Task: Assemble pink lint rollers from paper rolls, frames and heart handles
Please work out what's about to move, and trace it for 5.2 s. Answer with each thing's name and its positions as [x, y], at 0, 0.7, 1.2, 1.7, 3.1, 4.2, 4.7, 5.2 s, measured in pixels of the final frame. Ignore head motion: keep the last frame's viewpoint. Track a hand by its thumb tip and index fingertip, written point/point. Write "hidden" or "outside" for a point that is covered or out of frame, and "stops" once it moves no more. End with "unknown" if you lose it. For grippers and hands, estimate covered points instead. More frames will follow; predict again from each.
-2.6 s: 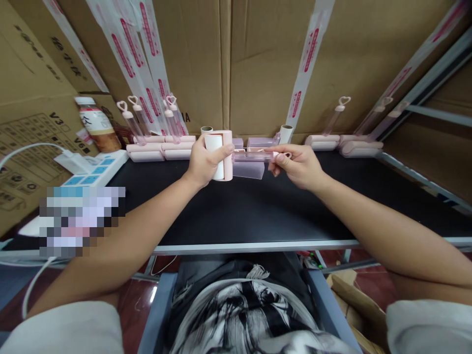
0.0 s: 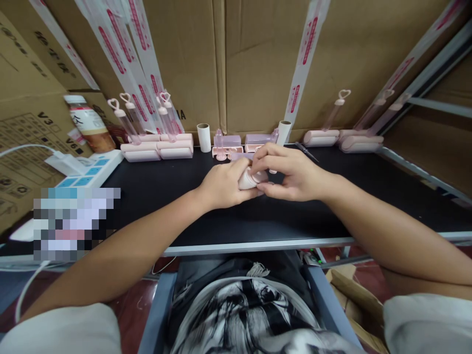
white paper roll: [247, 178] [255, 187] [233, 168] [205, 165] hidden [213, 166] stops
pink roller frame: [260, 176] [255, 178] [251, 179] [249, 177] [244, 171] [184, 86] [253, 177] [256, 170]
translucent pink handle tube: hidden hidden hidden hidden [259, 171] [387, 52] [289, 142] [284, 146]
round pink end cap: hidden hidden [230, 151] [203, 147] hidden hidden hidden hidden
left hand: [263, 192]/[249, 174] [264, 198]/[257, 181] [246, 165]/[234, 147] [212, 151]/[200, 148] [251, 176]/[258, 169] [193, 119]/[195, 116] [244, 174]/[242, 175] [244, 167]/[243, 167]
right hand: [259, 187]/[252, 180] [270, 192]/[271, 193] [262, 172]/[256, 169] [254, 176]/[249, 152] [261, 184]/[257, 182] [387, 81]/[353, 88] [280, 148]/[291, 147] unknown

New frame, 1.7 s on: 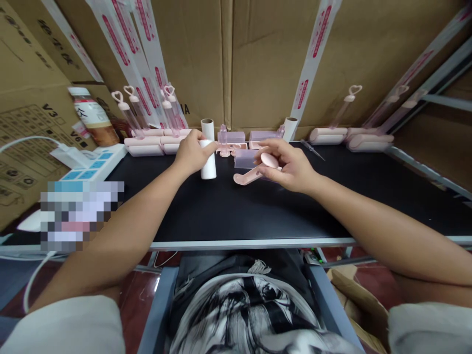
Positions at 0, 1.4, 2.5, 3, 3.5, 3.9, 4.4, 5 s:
white paper roll: [208, 160] hidden [218, 161] stops
pink roller frame: [254, 173] [250, 166] [197, 70] [258, 174] [261, 167] [261, 166] [254, 168] [254, 168]
translucent pink handle tube: hidden [264, 168] [411, 40] [295, 139] [290, 142] [286, 145] [281, 144] [285, 146]
round pink end cap: hidden hidden [206, 183] [206, 183] [206, 183] [206, 183] [206, 183] [234, 174]
left hand: [215, 146]/[204, 144] [257, 172]/[263, 165] [199, 111]/[200, 109] [247, 170]/[246, 172] [248, 164]/[246, 164] [249, 165]/[248, 162] [221, 142]/[216, 143] [215, 155]/[208, 143]
right hand: [258, 173]/[254, 147] [266, 181]/[262, 179] [409, 72]/[368, 81] [286, 145]/[297, 143] unknown

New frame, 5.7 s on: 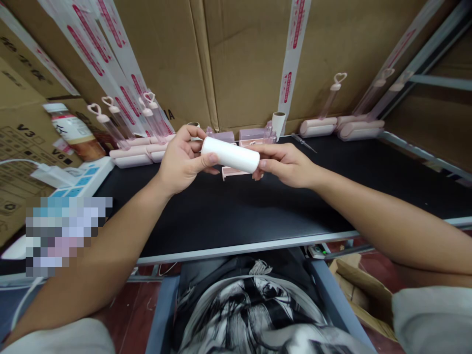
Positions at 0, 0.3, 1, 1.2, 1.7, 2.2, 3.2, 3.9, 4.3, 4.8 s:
white paper roll: [230, 155] [232, 157] [212, 137] [221, 143] [237, 161] [240, 158] [257, 138] [261, 134] [269, 124] [295, 114]
round pink end cap: [259, 162] [260, 164] [239, 196] [234, 198] stops
round pink end cap: hidden hidden hidden hidden [214, 161] [215, 157] [216, 172] [231, 187] [228, 180] [253, 189]
left hand: [226, 156]/[203, 139] [224, 163]/[203, 141] [201, 138]/[184, 131] [211, 146]/[192, 137] [236, 181]/[214, 152] [231, 179]/[213, 151] [224, 163]/[216, 158] [225, 189]/[235, 186] [226, 179]/[235, 172] [247, 178]/[251, 182]
right hand: [256, 166]/[237, 151] [255, 165]/[238, 154] [242, 202]/[244, 200] [234, 204]/[234, 192] [252, 155]/[249, 158] [254, 155]/[251, 152] [272, 137]/[270, 128] [274, 132]/[269, 124] [284, 124]/[279, 119] [314, 104]/[305, 96]

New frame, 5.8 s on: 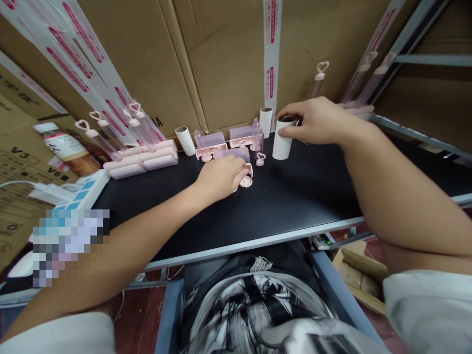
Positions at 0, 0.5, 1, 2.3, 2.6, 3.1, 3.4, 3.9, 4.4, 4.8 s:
white paper roll: [284, 138] [278, 140] [257, 143] [254, 145] stops
translucent pink handle tube: [260, 144] [258, 140] [223, 157] [224, 168] stops
pink heart handle cap: [260, 159] [260, 159] [260, 159] [262, 163] [247, 168] [245, 174] stops
left hand: [245, 170]/[243, 169] [260, 135]/[259, 130] [222, 151]/[219, 146] [227, 163]/[225, 156] [226, 166]/[225, 158] [224, 169]/[224, 152] [225, 171]/[224, 152] [227, 173]/[224, 152] [215, 156]/[207, 138] [199, 142]/[200, 149]
right hand: [280, 133]/[273, 124] [274, 137]/[269, 128] [256, 141]/[250, 129] [263, 159]/[270, 161] [251, 164]/[256, 168] [247, 169]/[253, 171] [247, 168]/[251, 167] [245, 166]/[247, 164] [258, 119]/[261, 126] [276, 137]/[277, 142]

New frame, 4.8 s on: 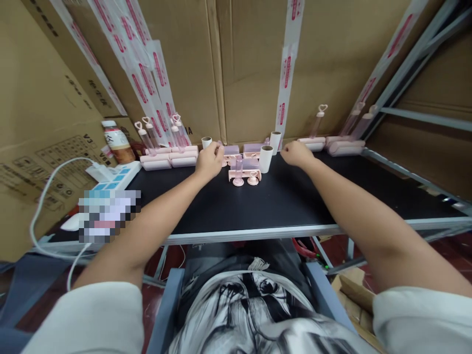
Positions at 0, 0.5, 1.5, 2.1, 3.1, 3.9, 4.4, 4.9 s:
translucent pink handle tube: [238, 169] [238, 169] [238, 167] [230, 156] [238, 164] [241, 179] [240, 178] [237, 171]
pink heart handle cap: [253, 178] [253, 178] [252, 177] [261, 163] [256, 165] [255, 177] [253, 177] [250, 171]
left hand: [221, 148]/[220, 154] [218, 144]/[222, 151] [240, 168]/[238, 161] [231, 145]/[220, 151] [236, 156]/[232, 164] [247, 182]/[240, 183] [245, 184]/[242, 179] [243, 180]/[241, 171]
right hand: [282, 154]/[283, 159] [280, 164]/[280, 165] [253, 176]/[252, 174] [256, 168]/[267, 166] [255, 171]/[264, 176] [253, 180]/[256, 185] [253, 181]/[252, 185] [249, 173]/[250, 176]

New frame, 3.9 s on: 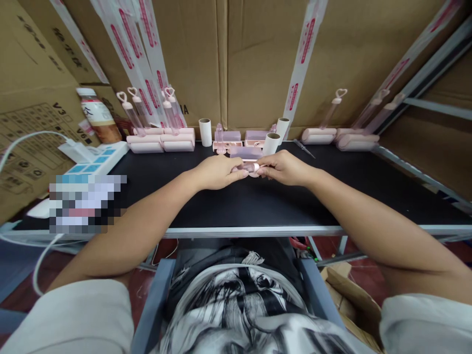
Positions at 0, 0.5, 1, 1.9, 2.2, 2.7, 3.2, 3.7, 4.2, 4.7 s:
white paper roll: [271, 145] [271, 145] [271, 145] [269, 150] [272, 143] [248, 157] [230, 147] [233, 147] stops
translucent pink handle tube: [242, 169] [240, 169] [238, 160] [214, 162] [212, 162] hidden hidden hidden hidden hidden
pink heart handle cap: [257, 168] [255, 168] [254, 160] hidden hidden [182, 171] stops
left hand: [248, 174]/[240, 174] [246, 176]/[242, 169] [244, 170]/[242, 161] [217, 172]/[209, 167] [216, 171]/[209, 164] [249, 177]/[256, 141] [247, 159]/[237, 143] [250, 160]/[239, 141] [251, 162]/[240, 144] [249, 163]/[240, 146]
right hand: [256, 171]/[257, 177] [255, 172]/[253, 177] [251, 163]/[252, 166] [266, 144]/[270, 144] [271, 141]/[275, 139] [256, 135]/[251, 150] [258, 172]/[247, 170] [251, 180]/[244, 177] [254, 184]/[247, 182] [244, 179]/[252, 179]

